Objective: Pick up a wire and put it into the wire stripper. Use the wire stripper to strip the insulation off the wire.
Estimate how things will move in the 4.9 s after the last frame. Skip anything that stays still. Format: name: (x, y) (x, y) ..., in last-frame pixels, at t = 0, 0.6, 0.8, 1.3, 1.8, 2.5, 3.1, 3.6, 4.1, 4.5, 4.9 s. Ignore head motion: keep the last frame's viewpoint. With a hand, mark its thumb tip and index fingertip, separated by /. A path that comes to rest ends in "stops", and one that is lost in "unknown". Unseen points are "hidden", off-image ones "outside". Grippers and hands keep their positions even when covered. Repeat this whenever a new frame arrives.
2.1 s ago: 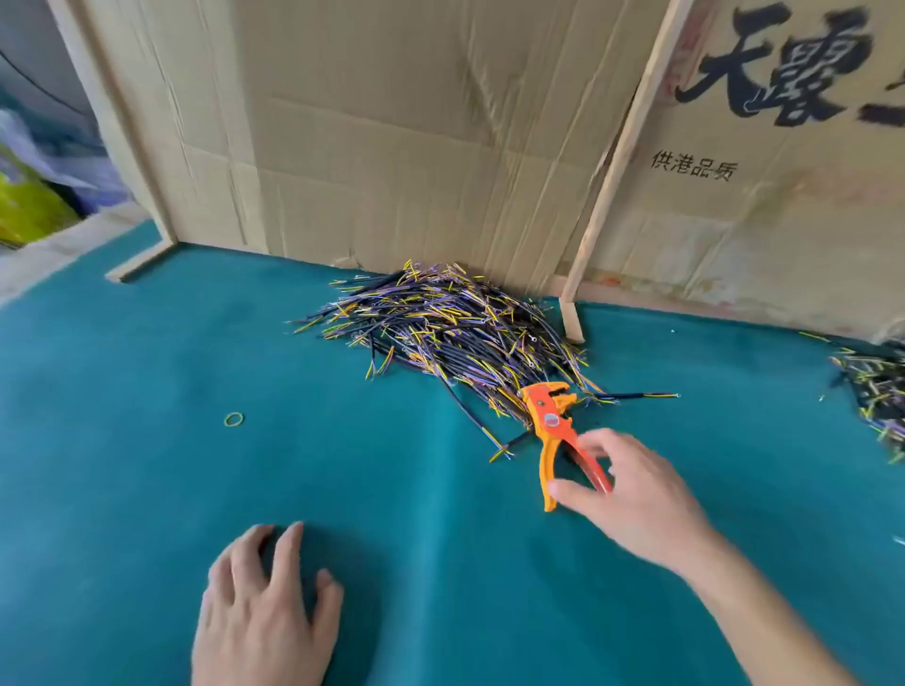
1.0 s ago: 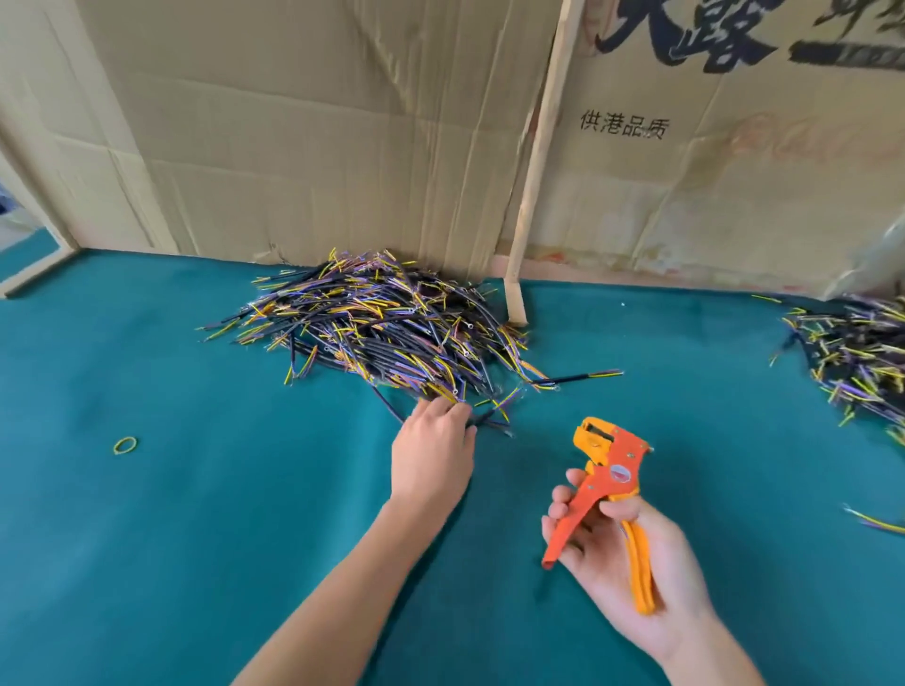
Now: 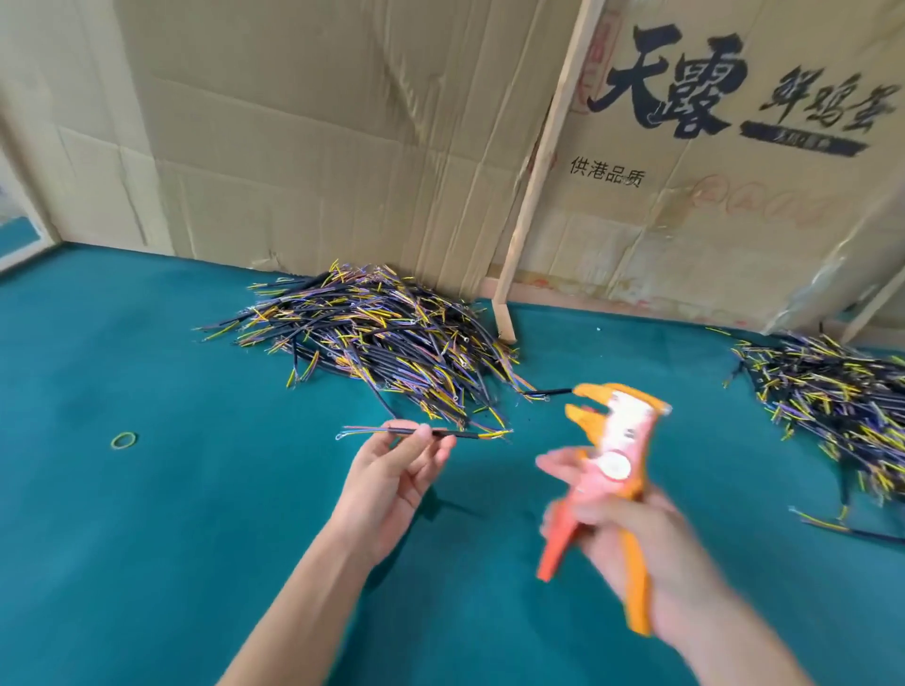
orange wire stripper: hidden (520, 407) (523, 413) (527, 437) (531, 435) (531, 436) (526, 438) stops
short black wire with colored ends: hidden (417, 416) (445, 431) (375, 488) (370, 494) (370, 493) (371, 492) (368, 493) stops

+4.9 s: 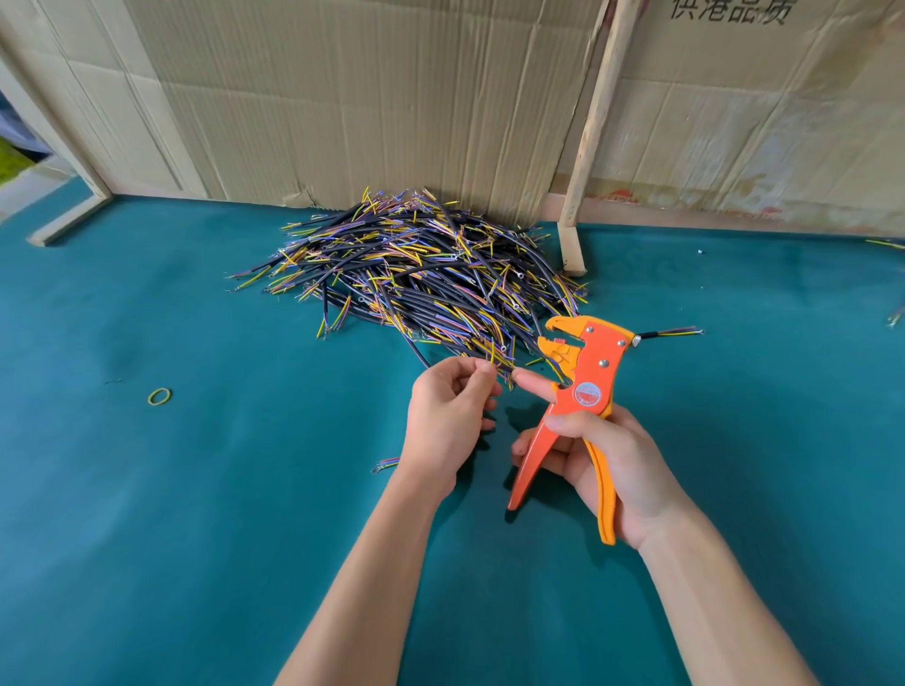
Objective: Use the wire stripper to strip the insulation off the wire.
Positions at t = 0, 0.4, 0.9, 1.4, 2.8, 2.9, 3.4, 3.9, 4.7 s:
orange wire stripper: (585, 400) (599, 397) (584, 401) (594, 402) (564, 432) (556, 421) (568, 431) stops
short black wire with colored ends: (390, 463) (400, 456) (398, 456) (491, 385) (480, 424) (479, 430) (380, 455) stops
left hand: (488, 365)/(497, 377) (509, 384)/(512, 400) (505, 386)/(512, 400) (498, 390)/(495, 399) (491, 396)/(473, 393) (493, 397)/(478, 394) (497, 400)/(492, 397) stops
right hand: (548, 420)/(519, 383) (550, 421)/(525, 388) (533, 424)/(515, 380) (547, 421)/(516, 379) (542, 479)/(518, 449) (549, 484)/(517, 437) (541, 475)/(518, 446) (536, 484)/(521, 477) (535, 486)/(526, 481)

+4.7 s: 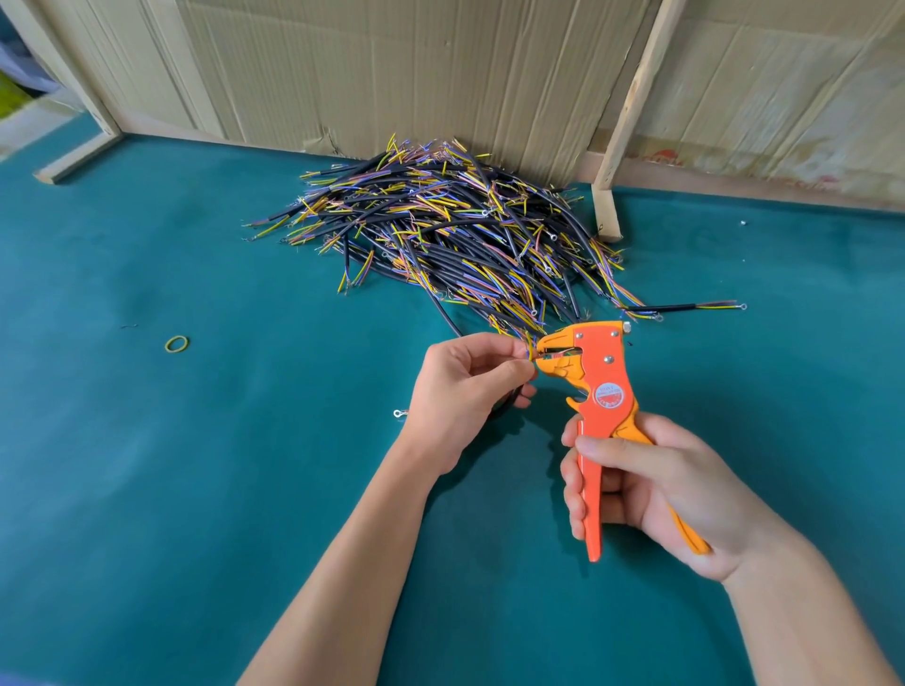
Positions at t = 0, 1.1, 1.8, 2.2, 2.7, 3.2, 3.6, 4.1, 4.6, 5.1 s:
orange wire stripper: (608, 405) (623, 415) (621, 414) (623, 413) (628, 410) (637, 410) (618, 415) (620, 415) (621, 415) (627, 409)
short black wire with colored ends: (402, 413) (497, 408) (496, 409) (539, 366) stops
left hand: (528, 370)/(529, 366) (533, 377)/(535, 365) (535, 379)/(536, 365) (535, 379)/(537, 367) (536, 385)/(537, 371) (536, 369)/(537, 380) (536, 372)/(538, 381) (538, 372)/(538, 382) (538, 372)/(539, 382) (539, 373)/(533, 389)
right hand: (573, 453)/(559, 447) (592, 460)/(580, 459) (594, 461)/(579, 457) (587, 453)/(587, 456) (588, 448)/(603, 458) (605, 462)/(579, 446) (588, 469)/(572, 457) (585, 463)/(578, 457) (586, 463)/(586, 462) (581, 453)/(605, 467)

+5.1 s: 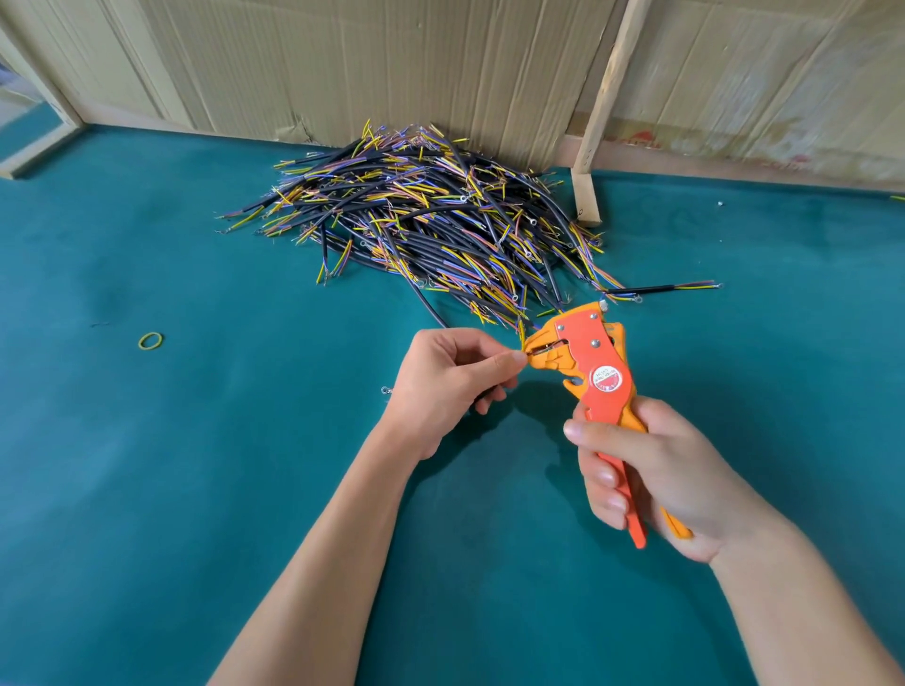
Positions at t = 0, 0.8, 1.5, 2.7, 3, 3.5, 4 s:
orange wire stripper: (607, 389) (651, 361) (656, 354) (671, 359) (633, 437) (622, 434) (619, 436)
short black wire with colored ends: (523, 348) (511, 366) (513, 382) (550, 368) (527, 353) (538, 370) (402, 460)
left hand: (521, 358)/(514, 374) (523, 354)/(540, 346) (547, 374)/(544, 373) (540, 377)/(545, 377) (527, 367)/(529, 366) (539, 379)/(535, 376) (538, 384)/(541, 380)
right hand: (563, 434)/(586, 447) (602, 404)/(587, 372) (601, 387)/(593, 359) (619, 401)/(607, 371) (610, 502)/(576, 474) (589, 489)/(569, 473) (582, 485)/(574, 478)

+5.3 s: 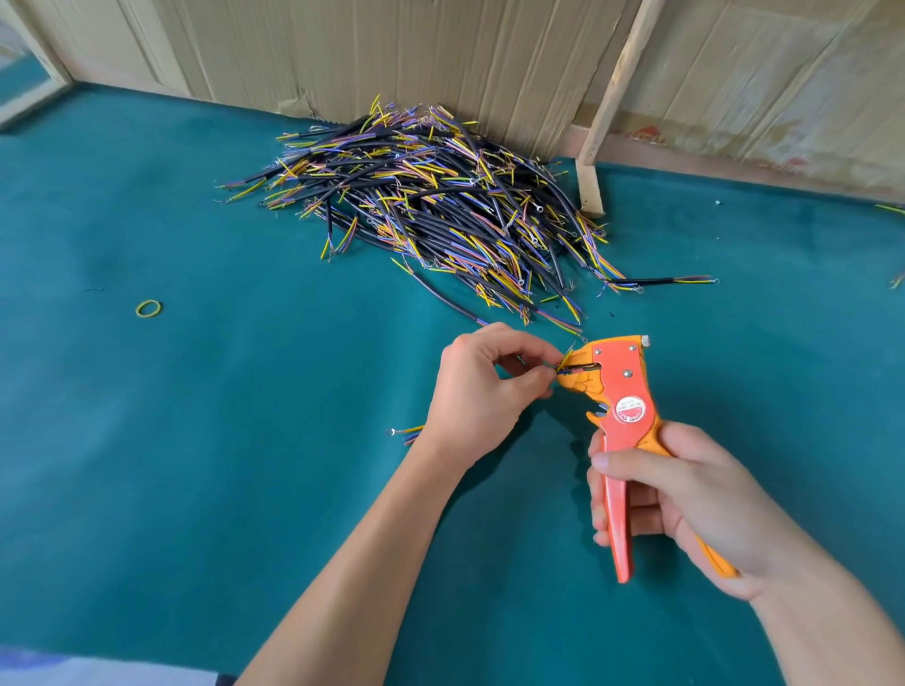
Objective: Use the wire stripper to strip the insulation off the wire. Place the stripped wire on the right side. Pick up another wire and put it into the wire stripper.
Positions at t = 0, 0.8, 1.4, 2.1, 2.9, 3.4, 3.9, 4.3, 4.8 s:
orange wire stripper: (629, 419) (649, 417) (835, 432) (744, 379) (638, 344) (648, 338) (720, 351) (597, 378) (590, 383)
short black wire with colored ends: (412, 433) (409, 436) (553, 398) (752, 395) stops
short black wire with colored ends: (653, 281) (653, 281) (653, 281) (674, 246) (472, 338) (513, 369) (488, 356) (475, 354) (472, 358)
left hand: (542, 377)/(555, 365) (542, 382)/(546, 359) (696, 360)/(683, 374) (645, 257)/(640, 251) (494, 335)/(501, 362) (543, 355)/(568, 336) (512, 341)/(519, 342) (501, 331)/(509, 337) (491, 335)/(510, 336)
right hand: (590, 468)/(588, 466) (610, 470)/(599, 454) (766, 466)/(729, 424) (678, 410)/(685, 393) (584, 390)/(573, 359) (597, 371)/(583, 344) (662, 372)/(656, 361) (569, 422)/(531, 402) (567, 425)/(524, 405)

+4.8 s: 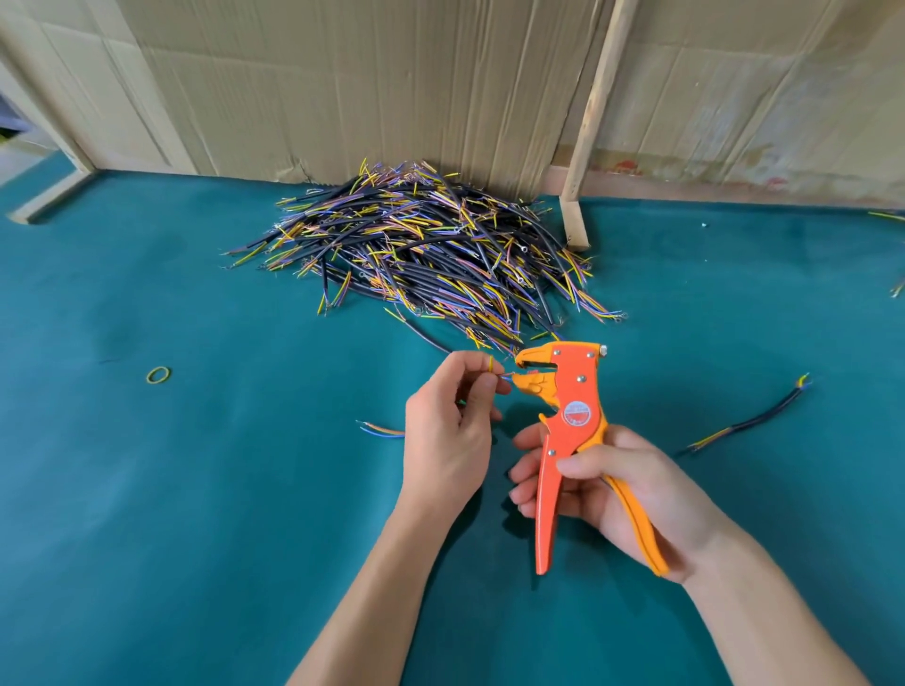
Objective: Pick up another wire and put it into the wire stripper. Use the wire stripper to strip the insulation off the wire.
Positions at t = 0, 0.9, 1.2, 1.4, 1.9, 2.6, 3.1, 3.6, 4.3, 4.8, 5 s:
orange wire stripper: (575, 423) (567, 428) (568, 428) (568, 429) (567, 429) (635, 386) (642, 385) (646, 390) (638, 389) stops
short black wire with colored ends: (461, 403) (378, 432) (380, 434) (380, 435) (380, 434) (486, 420) (492, 427) (488, 425) (497, 420) stops
left hand: (479, 379)/(496, 379) (483, 385)/(491, 381) (484, 386)/(493, 383) (485, 386)/(494, 383) (485, 386)/(491, 382) (516, 408)/(522, 407) (524, 417)/(532, 417) (517, 408)/(522, 409) (523, 412)/(536, 410) (528, 415)/(542, 412) (530, 416)/(544, 412)
right hand: (555, 467)/(514, 448) (530, 448)/(518, 459) (530, 450)/(518, 460) (528, 450)/(519, 462) (522, 448)/(533, 465) (594, 411)/(567, 381) (598, 408)/(584, 389) (600, 415)/(587, 398) (597, 411)/(581, 397) (593, 413)/(573, 403) (592, 411)/(574, 402)

